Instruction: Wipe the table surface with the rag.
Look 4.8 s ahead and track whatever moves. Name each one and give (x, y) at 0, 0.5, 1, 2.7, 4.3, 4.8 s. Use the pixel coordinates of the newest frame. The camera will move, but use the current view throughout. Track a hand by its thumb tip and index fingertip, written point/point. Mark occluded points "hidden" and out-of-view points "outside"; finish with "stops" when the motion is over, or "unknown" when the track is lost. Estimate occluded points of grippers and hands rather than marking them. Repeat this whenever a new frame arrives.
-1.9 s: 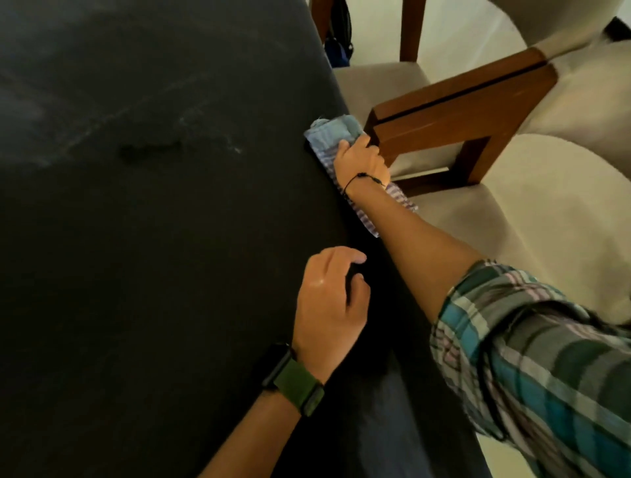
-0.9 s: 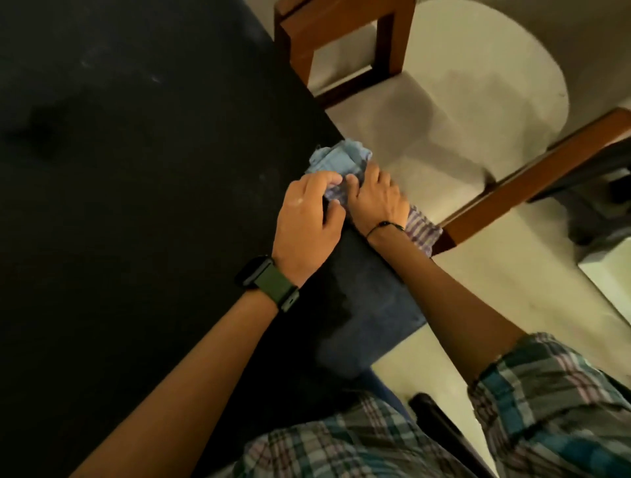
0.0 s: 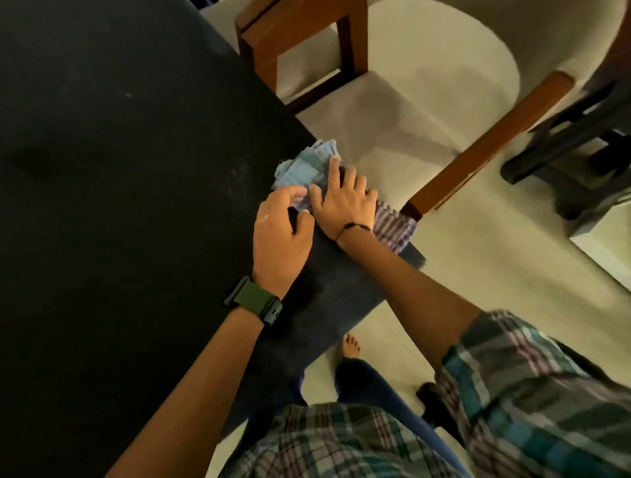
blue and purple checked rag: (340, 197) (361, 223) (280, 307) (309, 324) (33, 448) (6, 401)
left hand: (305, 209)/(305, 191) (293, 238)/(289, 217) (268, 266)/(263, 239) (101, 462)/(84, 440) outside outside
right hand: (314, 187)/(337, 160) (327, 222)/(337, 185) (253, 320)/(240, 287) (297, 380)/(261, 338) outside outside

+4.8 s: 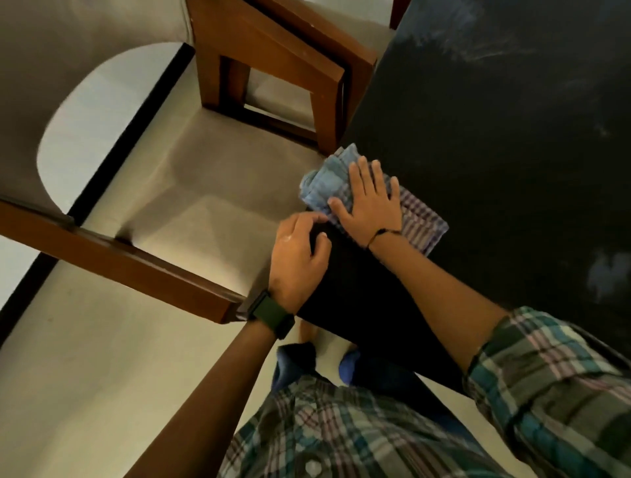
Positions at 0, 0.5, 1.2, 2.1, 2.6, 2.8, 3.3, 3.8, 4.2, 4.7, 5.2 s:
blue and purple checked rag: (372, 205) (410, 315) (411, 93) (501, 180) (487, 299) (491, 359) (592, 255) outside (584, 371) outside (604, 149)
left hand: (325, 231)/(325, 221) (366, 225)/(368, 209) (393, 193)/(398, 175) (504, 180)/(504, 170) (547, 169)/(558, 155) (567, 190)/(577, 175) (570, 227)/(578, 216) (614, 258)/(623, 245) outside (583, 195)/(601, 181) (533, 127)/(539, 116)
right hand: (331, 197)/(355, 163) (365, 321)/(368, 277) (375, 88)/(387, 61) (470, 175)/(477, 144) (446, 291)/(460, 254) (451, 350)/(467, 311) (556, 235)/(577, 210) (604, 177)/(618, 153) (557, 363)/(542, 334) (626, 218)/outside (578, 117)/(604, 104)

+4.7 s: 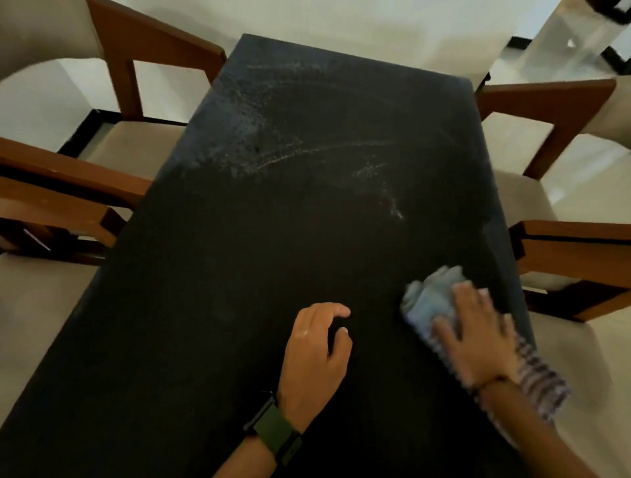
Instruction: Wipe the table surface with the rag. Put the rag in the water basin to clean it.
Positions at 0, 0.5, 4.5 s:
blue and purple checked rag: (480, 347) (404, 232) outside
left hand: (347, 323)/(357, 304) (277, 252)/(283, 237) outside
right hand: (435, 313)/(453, 280) (368, 206)/(391, 187) unknown

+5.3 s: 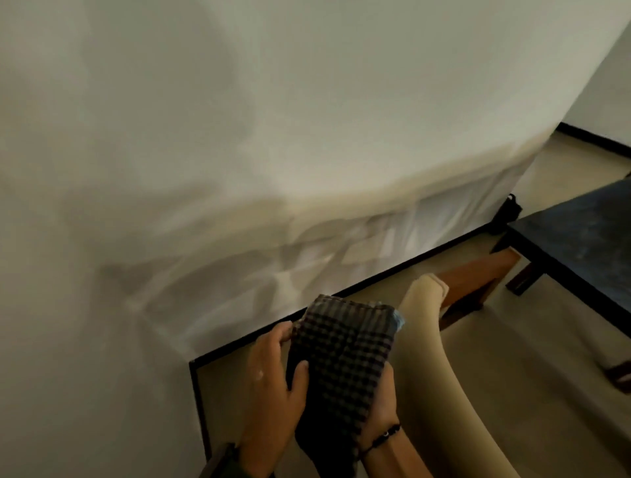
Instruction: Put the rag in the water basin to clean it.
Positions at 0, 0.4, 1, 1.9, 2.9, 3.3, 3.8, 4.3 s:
blue and purple checked rag: (342, 367) (359, 242) (464, 203) (560, 229) (542, 217) (613, 214) (579, 212) (594, 201)
left hand: (308, 350)/(299, 322) (332, 240)/(341, 233) (444, 194)/(457, 190) (576, 206)/(583, 216) (616, 201)/(625, 206) outside outside outside
right hand: (497, 17)/outside (383, 223)/(357, 215) (493, 208)/(480, 189) (545, 212)/(563, 226) (530, 206)/(543, 213) (600, 204)/(617, 211) (566, 204)/(581, 212) (578, 193)/(591, 197)

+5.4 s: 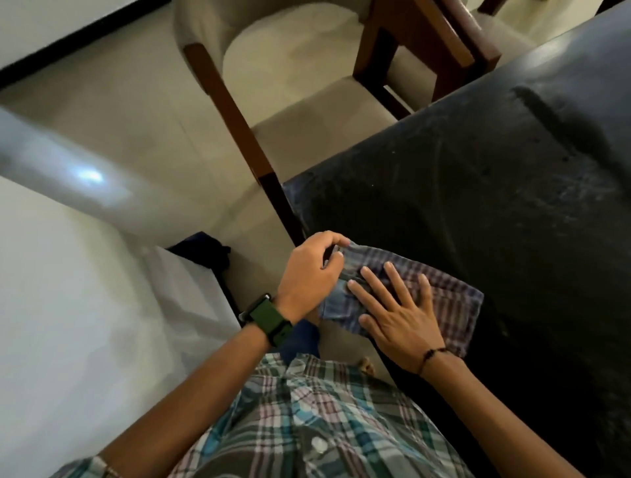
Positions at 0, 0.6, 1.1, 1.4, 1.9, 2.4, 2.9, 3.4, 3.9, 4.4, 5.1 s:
blue and purple checked rag: (399, 299) (334, 206) (327, 201) (322, 189) (335, 196) (402, 154) (377, 194) (384, 180) (503, 97) (425, 141) (447, 134)
left hand: (340, 248)/(351, 242) (293, 196)/(304, 187) (316, 192)/(329, 185) (298, 185)/(312, 181) (295, 193)/(310, 190) (327, 187)/(340, 187) (353, 166)/(367, 158) (370, 153)/(385, 145) (418, 113)/(433, 118) (452, 98)/(468, 90) (472, 88)/(487, 81)
right hand: (360, 306)/(355, 283) (303, 220)/(303, 193) (291, 218)/(297, 188) (293, 192)/(299, 160) (302, 203)/(312, 174) (373, 144)/(382, 125) (349, 194)/(351, 175) (357, 176)/(361, 160) (475, 91)/(483, 74) (400, 141)/(412, 122) (418, 140)/(432, 111)

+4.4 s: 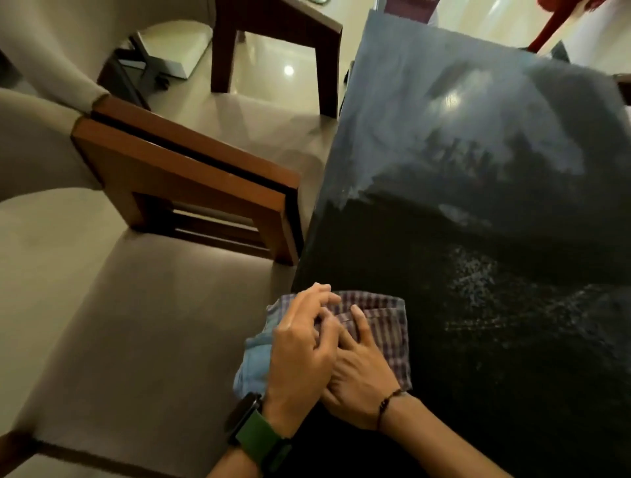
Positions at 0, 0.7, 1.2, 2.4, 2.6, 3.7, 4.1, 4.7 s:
blue and purple checked rag: (325, 345) (342, 324) (369, 196) (448, 443) (472, 281) (519, 257) outside (572, 338)
left hand: (334, 312)/(345, 293) (345, 285)/(356, 271) (360, 290)/(373, 276) (453, 335)/(465, 324) (474, 349)/(484, 336) (539, 415)/(548, 384) (539, 426)/(542, 392) outside
right hand: (299, 369)/(288, 327) (318, 351)/(304, 307) (341, 203)/(334, 180) (422, 465)/(397, 423) (449, 287)/(441, 257) (496, 266)/(492, 235) outside (551, 346)/(540, 311)

